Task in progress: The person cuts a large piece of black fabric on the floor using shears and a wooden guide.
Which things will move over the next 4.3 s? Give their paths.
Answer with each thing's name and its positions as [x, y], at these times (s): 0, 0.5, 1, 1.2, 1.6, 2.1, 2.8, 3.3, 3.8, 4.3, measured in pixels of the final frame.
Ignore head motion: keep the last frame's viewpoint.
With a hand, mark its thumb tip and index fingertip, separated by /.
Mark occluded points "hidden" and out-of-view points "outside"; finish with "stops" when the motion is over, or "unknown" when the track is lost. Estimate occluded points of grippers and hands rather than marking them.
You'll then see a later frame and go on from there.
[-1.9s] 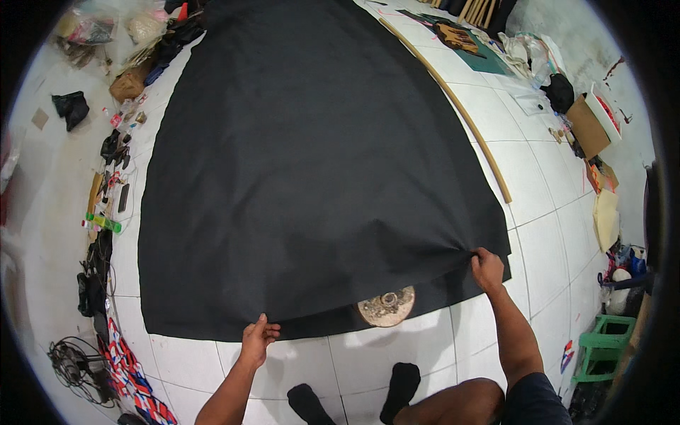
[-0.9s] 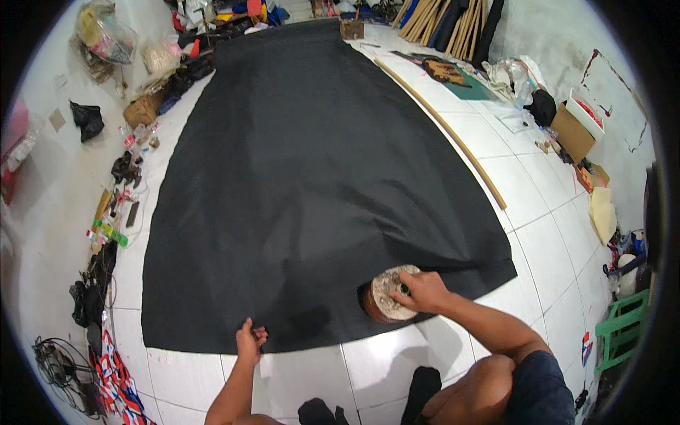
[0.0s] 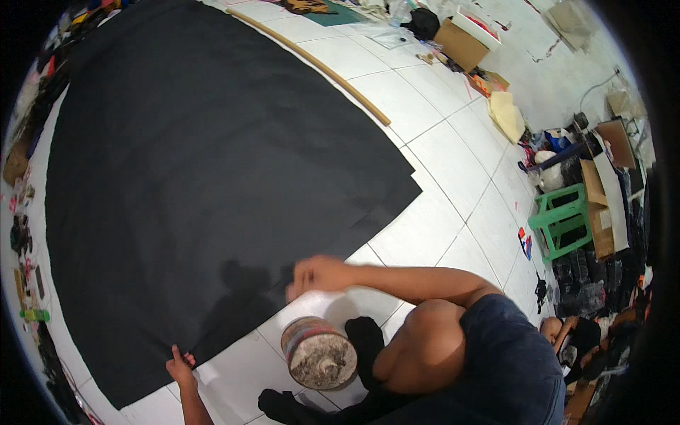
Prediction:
large black fabric sheet: [202, 159] [211, 157] [216, 151] [216, 151] [222, 143] [219, 178] [146, 208] [126, 221] [145, 208] [143, 149]
left hand: [170, 345]/[181, 356] [173, 363]/[182, 372] [172, 365]/[181, 371] [172, 367]/[177, 369] [173, 367]/[177, 370] [172, 372]/[174, 371] [136, 384]/[138, 379] [144, 389]/[149, 393] [191, 356]/[174, 348] [223, 351]/[209, 333]
right hand: [299, 293]/[311, 284] [368, 219]/[377, 229] [373, 224]/[382, 230] [399, 203]/[406, 210] [414, 185]/[421, 180] [406, 184]/[410, 175] [341, 251]/[336, 229] [351, 245]/[344, 223] [343, 249]/[338, 227] [317, 334]/[305, 314]

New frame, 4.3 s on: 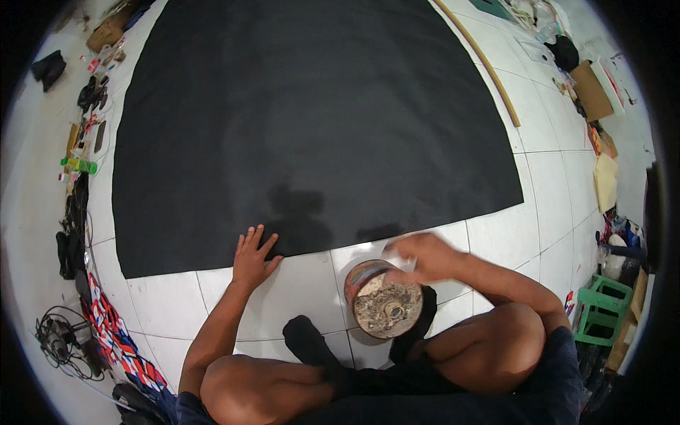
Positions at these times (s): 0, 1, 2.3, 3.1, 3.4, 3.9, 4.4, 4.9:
round concrete-filled can weight: [382, 300] [387, 210] [384, 198] stops
left hand: [281, 257]/[277, 234] [281, 267]/[277, 242] [577, 130]/[560, 138] outside outside outside outside outside
right hand: [400, 280]/[396, 255] [387, 225]/[396, 205] unknown

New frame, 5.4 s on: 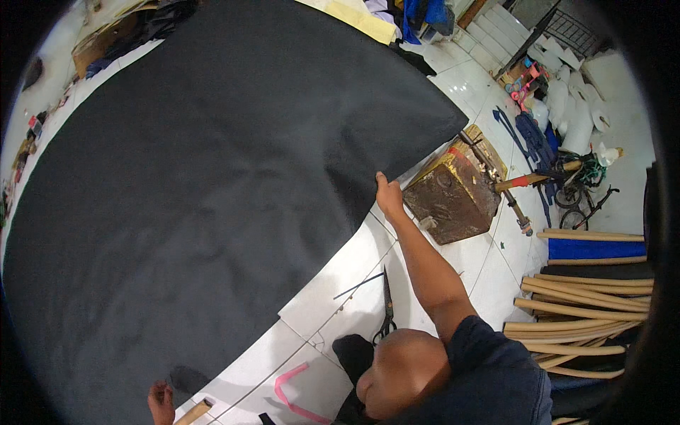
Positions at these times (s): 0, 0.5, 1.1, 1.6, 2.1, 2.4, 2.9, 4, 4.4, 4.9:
large black fabric sheet: [191, 186] [146, 241] [156, 269] [156, 276] [154, 282] [154, 281] [154, 279] [73, 325] stops
long tan pole: [191, 414] [191, 414] [191, 414] [191, 414] [191, 414] [191, 414] [191, 414] outside outside [80, 324]
left hand: [166, 390]/[163, 385] [161, 389]/[159, 386] [203, 391]/[180, 372] [202, 390]/[183, 371] [202, 389]/[186, 374] [203, 389]/[188, 375] [202, 391]/[184, 378] [167, 415]/outside [149, 398]/[149, 399] [154, 383]/[140, 390]
right hand: [379, 171]/[385, 186] [291, 227]/[308, 248] [374, 205]/[371, 206] [357, 215]/[360, 218] [362, 220]/[369, 223] [362, 219]/[369, 222] [366, 216]/[373, 223] [235, 358]/[221, 334] [195, 397]/[178, 381] [170, 324]/[159, 306]

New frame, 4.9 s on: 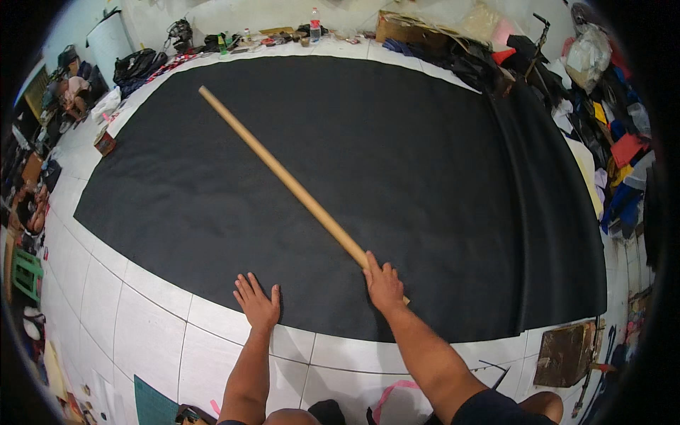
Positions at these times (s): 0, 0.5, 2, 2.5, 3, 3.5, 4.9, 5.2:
large black fabric sheet: [324, 175] [324, 175] [324, 175] [324, 175] [324, 175] [426, 225] [418, 230] [413, 226]
long tan pole: [292, 186] [456, 190] [187, 321] [200, 332] stops
black-handled shears: [497, 382] [497, 382] [497, 382] [497, 382] [497, 382] [471, 391] [454, 370] [456, 368]
left hand: [274, 287]/[248, 275] [268, 301]/[239, 292] [239, 334]/[206, 333] [296, 277]/[295, 253] [427, 347]/[437, 325] [425, 347]/[430, 341] [436, 344]/[437, 342] [436, 344]/[437, 343]
right hand: [366, 273]/[372, 254] [473, 304]/[482, 293] [321, 367]/[306, 347] [497, 378]/[503, 374] [454, 410]/[457, 413] [444, 405]/[443, 410] [427, 389]/[425, 396] [430, 388]/[430, 397]

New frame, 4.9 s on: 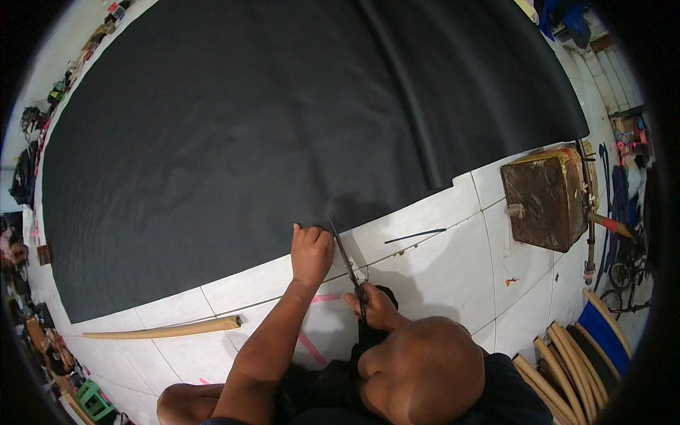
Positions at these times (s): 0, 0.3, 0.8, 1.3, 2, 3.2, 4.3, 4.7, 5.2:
large black fabric sheet: [244, 122] [239, 121] [236, 118] [231, 113] [235, 127] stops
black-handled shears: [353, 274] [351, 271] [347, 262] [341, 248] [316, 188] [268, 58] [263, 43] [261, 30] [251, 5]
left hand: [329, 239]/[328, 237] [329, 239]/[329, 238] [329, 239]/[327, 236] [328, 253]/[328, 235] [329, 270]/[325, 243] [334, 282]/[330, 250] [287, 111]/[256, 98] [293, 119]/[260, 105] [296, 124]/[263, 109]
right hand: [345, 297]/[357, 300] [347, 295]/[360, 301] [342, 283]/[353, 289] [337, 277]/[351, 281] [312, 213]/[326, 229] [259, 67]/[275, 85] [264, 69]/[274, 81] [262, 57]/[275, 64] [248, 17]/[262, 25]

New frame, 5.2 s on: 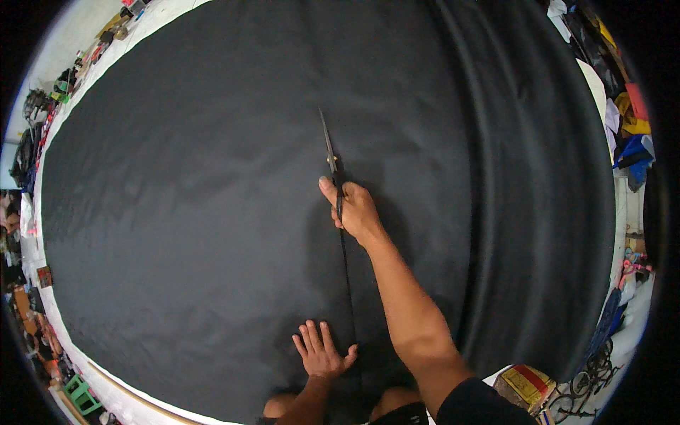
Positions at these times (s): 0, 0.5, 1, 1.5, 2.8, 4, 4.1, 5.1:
black-handled shears: [333, 165] [332, 154] [335, 165] [321, 100] [305, 4] [424, 258] [424, 258] [415, 407]
left hand: [352, 345]/[321, 324] [301, 225]/[283, 212] [291, 138]/[265, 117] [290, 145]/[264, 125] [297, 160]/[270, 141] [279, 136]/[255, 116] [278, 134]/[254, 115] outside/[256, 422]
right hand: [321, 182]/[341, 204] [319, 170]/[336, 194] [322, 193]/[336, 209] [310, 111]/[325, 136] [294, 6]/[307, 21] [405, 276]/[434, 267] [405, 274]/[434, 265] [401, 412]/[407, 411]

